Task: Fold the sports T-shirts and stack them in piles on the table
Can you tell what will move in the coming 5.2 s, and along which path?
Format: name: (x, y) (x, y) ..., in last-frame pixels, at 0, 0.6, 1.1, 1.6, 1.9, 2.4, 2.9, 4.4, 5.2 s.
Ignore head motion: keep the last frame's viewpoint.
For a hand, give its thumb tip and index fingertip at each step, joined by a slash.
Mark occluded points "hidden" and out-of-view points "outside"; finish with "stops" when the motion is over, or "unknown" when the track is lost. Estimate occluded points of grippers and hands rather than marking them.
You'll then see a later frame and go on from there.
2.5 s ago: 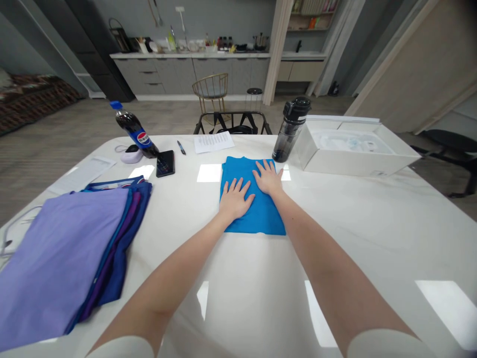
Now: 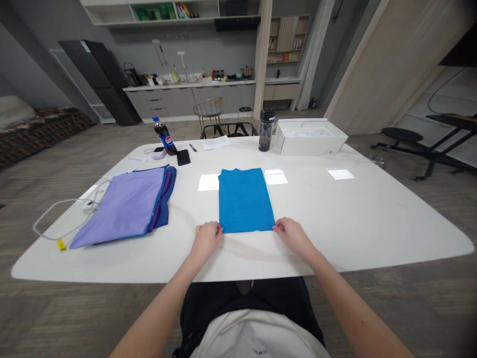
turquoise blue sports T-shirt: (244, 200) (247, 214) (252, 211) (321, 194) (350, 193) stops
lavender printed sports T-shirt: (127, 205) (127, 205) (127, 205) (127, 205) (127, 205) (127, 205) (127, 205) (229, 183) (262, 218)
left hand: (220, 228)/(221, 231) (238, 212)/(235, 200) (254, 217)/(253, 204) (333, 199)/(323, 190) (361, 207)/(353, 196) (328, 212)/(330, 206) (202, 193)/(204, 188) (273, 200)/(273, 202) (241, 254)/(240, 250)
right hand: (275, 225)/(276, 229) (265, 199)/(270, 203) (270, 203)/(274, 206) (341, 189)/(343, 192) (372, 188)/(375, 190) (357, 186)/(360, 185) (259, 189)/(261, 190) (275, 174)/(276, 177) (247, 199)/(244, 192)

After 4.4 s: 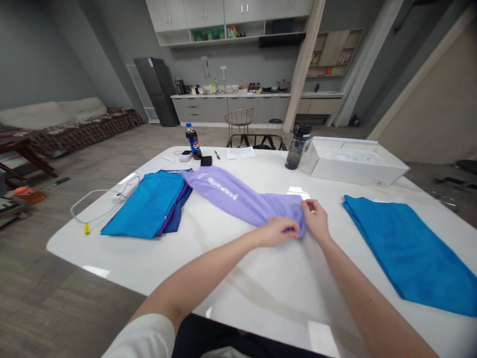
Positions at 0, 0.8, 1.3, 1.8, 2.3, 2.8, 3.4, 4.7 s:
lavender printed sports T-shirt: (246, 202) (278, 250) (276, 252) (260, 248) (265, 250) (255, 239) (255, 219) (260, 219)
left hand: (295, 235)/(295, 236) (246, 295)/(246, 288) (296, 213)/(298, 211) (244, 180)/(243, 179) (255, 194)/(252, 188) (240, 176)/(237, 181) (204, 176)/(200, 169) (237, 196)/(232, 185)
right hand: (302, 201)/(301, 204) (263, 223)/(261, 214) (325, 214)/(324, 214) (320, 212)/(320, 214) (301, 207)/(302, 208) (239, 187)/(243, 186) (309, 199)/(308, 204) (287, 193)/(291, 188)

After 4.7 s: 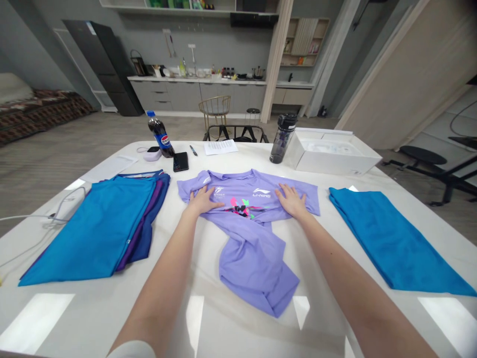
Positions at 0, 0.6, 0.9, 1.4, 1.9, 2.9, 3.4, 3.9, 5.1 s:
lavender printed sports T-shirt: (250, 223) (251, 220) (251, 217) (255, 214) (256, 214) (258, 218) (248, 229) (258, 243) (259, 244)
left hand: (222, 200)/(215, 187) (229, 181)/(226, 175) (233, 175)/(228, 169) (241, 185)/(241, 179) (246, 192)/(245, 183) (263, 260)/(259, 257) (201, 291)/(200, 282) (200, 329)/(204, 315) (211, 318)/(222, 288)
right hand: (276, 191)/(279, 185) (273, 183)/(277, 177) (271, 177)/(274, 171) (271, 174)/(274, 168) (263, 206)/(261, 198) (289, 251)/(283, 246) (287, 289)/(283, 279) (343, 325)/(340, 320) (311, 305)/(302, 282)

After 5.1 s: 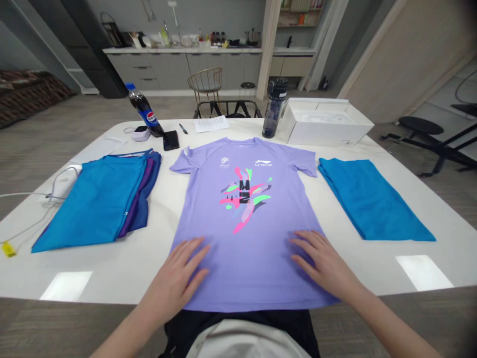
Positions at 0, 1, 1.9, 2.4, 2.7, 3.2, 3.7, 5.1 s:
left hand: (205, 268)/(213, 244) (195, 165)/(175, 159) (226, 156)/(220, 150) (220, 151)/(213, 147) (225, 147)/(219, 142) (225, 147)/(220, 141) (225, 147)/(220, 141) (244, 226)/(245, 207)

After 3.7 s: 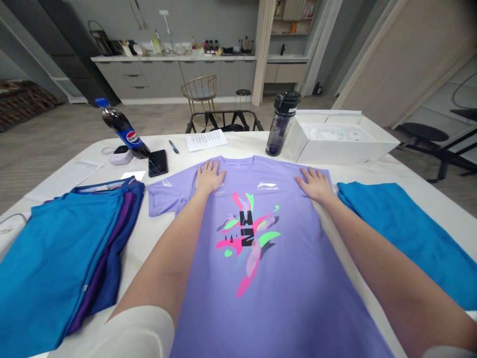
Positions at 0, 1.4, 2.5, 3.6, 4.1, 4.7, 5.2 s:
lavender printed sports T-shirt: (248, 239) (248, 239) (248, 239) (244, 252) (249, 249) (247, 257) (240, 256)
left hand: (225, 171)/(217, 162) (257, 301)/(256, 263) (263, 303)/(262, 297) (278, 164)/(278, 161) (275, 160)/(276, 161) (236, 200)/(230, 194) (218, 169)/(216, 167)
right hand: (298, 177)/(304, 168) (273, 289)/(266, 258) (317, 321)/(311, 314) (330, 180)/(332, 180) (317, 170)/(321, 178) (257, 171)/(252, 167) (259, 155)/(258, 156)

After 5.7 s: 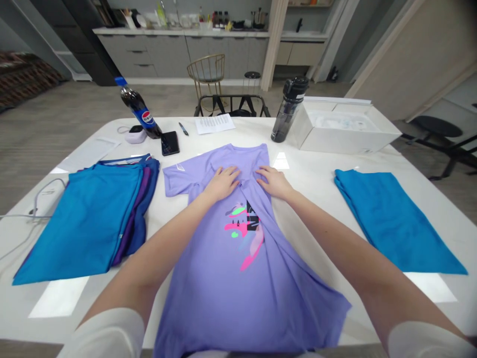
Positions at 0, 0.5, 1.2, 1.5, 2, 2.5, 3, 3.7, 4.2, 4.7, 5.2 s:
lavender printed sports T-shirt: (240, 229) (239, 235) (231, 255) (229, 260) (229, 268) (228, 265) (231, 252) (234, 231) (234, 230) (232, 230) (238, 226)
left hand: (239, 183)/(243, 174) (262, 218)/(267, 216) (238, 310)/(258, 310) (250, 328)/(257, 327) outside/(246, 357) (247, 346)/(253, 319) (236, 229)/(237, 216) (219, 158)/(221, 158) (181, 169)/(178, 164) (170, 170)/(168, 171) (252, 141)/(251, 145)
right hand: (258, 179)/(255, 172) (294, 274)/(311, 279) outside/(278, 336) outside/(274, 346) outside/(295, 346) outside/(287, 341) (263, 229)/(261, 219) (261, 156)/(262, 154) (222, 155)/(220, 149) (215, 150)/(214, 151) (244, 142)/(241, 140)

